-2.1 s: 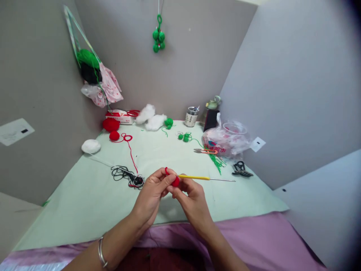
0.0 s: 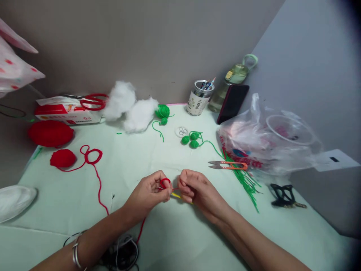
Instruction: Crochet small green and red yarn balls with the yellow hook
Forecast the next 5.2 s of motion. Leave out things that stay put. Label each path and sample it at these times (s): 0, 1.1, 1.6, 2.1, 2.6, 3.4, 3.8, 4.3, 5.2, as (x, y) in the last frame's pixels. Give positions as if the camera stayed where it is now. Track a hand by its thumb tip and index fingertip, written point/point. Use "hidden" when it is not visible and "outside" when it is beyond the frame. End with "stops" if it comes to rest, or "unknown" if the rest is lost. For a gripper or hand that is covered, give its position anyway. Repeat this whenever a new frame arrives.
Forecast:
small red crochet piece: (165, 183) (167, 188) (166, 185) (167, 184) (169, 183) (171, 187) stops
left hand: (175, 191)/(168, 188) (174, 187)/(171, 187) (176, 185)/(169, 183) (172, 182)/(168, 185) (171, 181)/(169, 188) (174, 183)/(170, 188) (175, 186)/(170, 186) (174, 188)/(171, 190) (172, 185)/(166, 187)
right hand: (179, 175)/(185, 187) (175, 184)/(174, 190) (169, 182)/(169, 185) (170, 188)/(169, 191) (169, 186)/(171, 187) (173, 187)/(172, 191) (173, 186)/(172, 192) (173, 186)/(173, 192) (177, 188)/(176, 193)

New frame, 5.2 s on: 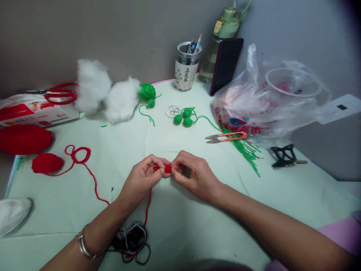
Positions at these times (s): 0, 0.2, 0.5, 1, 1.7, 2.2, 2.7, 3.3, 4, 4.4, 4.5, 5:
yellow crochet hook: hidden hidden hidden hidden (175, 179) (184, 176) (183, 172) (174, 169) (174, 167) (182, 171) (183, 172) (197, 195)
orange thread snips: (226, 137) (226, 137) (226, 137) (226, 137) (226, 137) (226, 137) (220, 132) (172, 168) (172, 169) (186, 150) (195, 144) (198, 145)
short red yarn scrap: hidden hidden hidden hidden hidden hidden hidden (169, 163) (168, 157) (162, 159) stops
left hand: (168, 167)/(163, 171) (168, 166)/(165, 165) (172, 170)/(166, 166) (166, 165)/(166, 165) (167, 173)/(160, 169) (167, 168)/(160, 167) (164, 164)/(160, 164) (167, 166)/(158, 164) (168, 169)/(159, 165) (168, 167)/(159, 165) (166, 164)/(159, 163) (165, 169)/(166, 168)
right hand: (175, 169)/(174, 175) (175, 169)/(173, 174) (173, 169)/(173, 175) (172, 168)/(172, 174) (177, 170)/(178, 173) (201, 146)/(195, 147) (223, 133)/(214, 129) (173, 170)/(187, 185) (168, 170)/(185, 185) (181, 154)/(187, 160) (190, 150)/(190, 142) (177, 183)/(158, 178)

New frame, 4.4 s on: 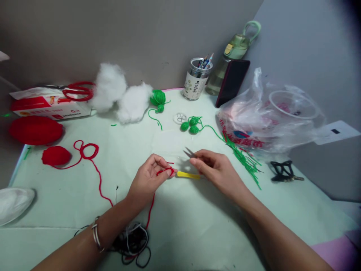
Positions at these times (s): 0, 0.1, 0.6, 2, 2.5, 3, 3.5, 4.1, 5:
yellow crochet hook: (188, 175) (189, 176) (205, 199) outside (312, 226) (281, 218) (255, 176) (245, 183) (281, 205)
small red crochet piece: (171, 172) (171, 171) hidden (321, 146) (234, 204) (224, 189) (211, 174) (207, 182) (263, 234)
orange thread snips: (193, 156) (202, 151) (206, 153) stops
white yarn ball: (15, 205) (15, 205) (15, 205) (15, 205) (15, 205) (15, 205) (15, 205) (15, 205) (27, 201)
left hand: (175, 170)/(166, 168) (174, 167)/(166, 166) (175, 172)/(175, 171) outside/(35, 179) (125, 131)/(179, 212) (228, 173)/(213, 148) (220, 174)/(199, 144) (225, 193)/(201, 156) (18, 205)/(17, 199)
right hand: (189, 160)/(193, 166) (196, 157)/(196, 148) (185, 187)/(169, 179) (313, 149)/(287, 149) (263, 199)/(241, 200) (231, 190)/(215, 184) (233, 169)/(216, 167) (210, 178)/(214, 173) (271, 225)/(258, 216)

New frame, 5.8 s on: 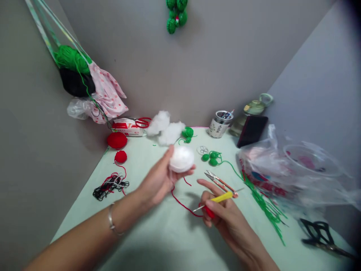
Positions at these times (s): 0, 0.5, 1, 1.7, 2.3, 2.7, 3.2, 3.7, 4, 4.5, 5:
yellow crochet hook: (220, 199) (210, 225) (218, 217) (230, 205) (221, 207) (221, 206) (225, 203) (232, 201) (247, 205) (242, 229) (248, 216)
small red crochet piece: (209, 212) hidden hidden (230, 229) (220, 231) (219, 228) (222, 222) (218, 214) (224, 211) (216, 201) (219, 202)
white yarn ball: (182, 159) (169, 133) (160, 142) (143, 151) stops
left hand: (172, 144)/(186, 152) (172, 128)/(173, 131) (163, 148)/(164, 137) (210, 184)/(209, 185) (187, 152)/(180, 160) (175, 143)/(172, 149) (216, 180)/(222, 172) (215, 191)/(221, 192) (209, 178)/(210, 174) (221, 191)/(215, 174) (220, 192)/(216, 176)
right hand: (204, 199)/(198, 184) (205, 265)/(199, 252) unknown

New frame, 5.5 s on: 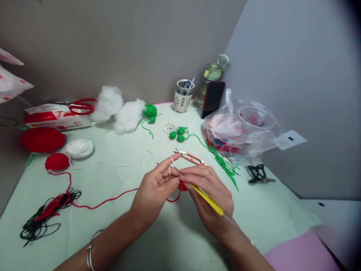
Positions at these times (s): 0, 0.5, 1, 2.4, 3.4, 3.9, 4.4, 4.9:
yellow crochet hook: (208, 200) (226, 200) (229, 172) (230, 179) (220, 183) (218, 183) (203, 215) (225, 173)
small red crochet piece: (183, 186) (189, 187) (183, 181) (181, 177) (184, 182) (182, 180) (180, 181) (178, 181)
left hand: (187, 175)/(181, 154) (193, 182)/(190, 159) (186, 176)/(184, 154) (185, 171)/(181, 174) (191, 177)/(184, 167) (189, 175)/(184, 168) (191, 179)/(180, 156) (183, 175)/(183, 158)
right hand: (188, 183)/(178, 179) (196, 185)/(191, 180) (214, 170)/(205, 173) (206, 173)/(200, 172) (196, 176)/(190, 176) (196, 176)/(190, 177) (187, 189)/(179, 178) (210, 173)/(200, 174)

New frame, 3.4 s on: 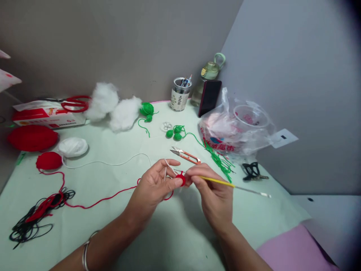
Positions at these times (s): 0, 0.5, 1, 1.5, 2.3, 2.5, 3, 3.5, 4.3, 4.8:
yellow crochet hook: (215, 181) (214, 181) (198, 213) (220, 171) (216, 176) (213, 168) (224, 175) (217, 203) (219, 171) (206, 175)
small red crochet piece: (180, 180) (178, 178) (176, 179) (174, 179) (180, 180) (181, 181) (179, 179) (179, 180) (180, 181) (179, 198)
left hand: (187, 175)/(180, 166) (185, 173)/(180, 166) (187, 177)/(176, 154) (179, 173)/(179, 156) (183, 177)/(180, 159) (183, 177)/(181, 161) (181, 174)/(180, 161) (182, 177)/(179, 161) (176, 169)/(179, 162) (176, 171)/(184, 167)
right hand: (192, 174)/(186, 174) (192, 174)/(186, 175) (183, 187)/(175, 176) (205, 170)/(196, 171) (194, 174)/(188, 172) (200, 167)/(193, 170) (205, 174)/(195, 176) (191, 187)/(180, 185) (202, 171)/(194, 175) (193, 181)/(187, 189)

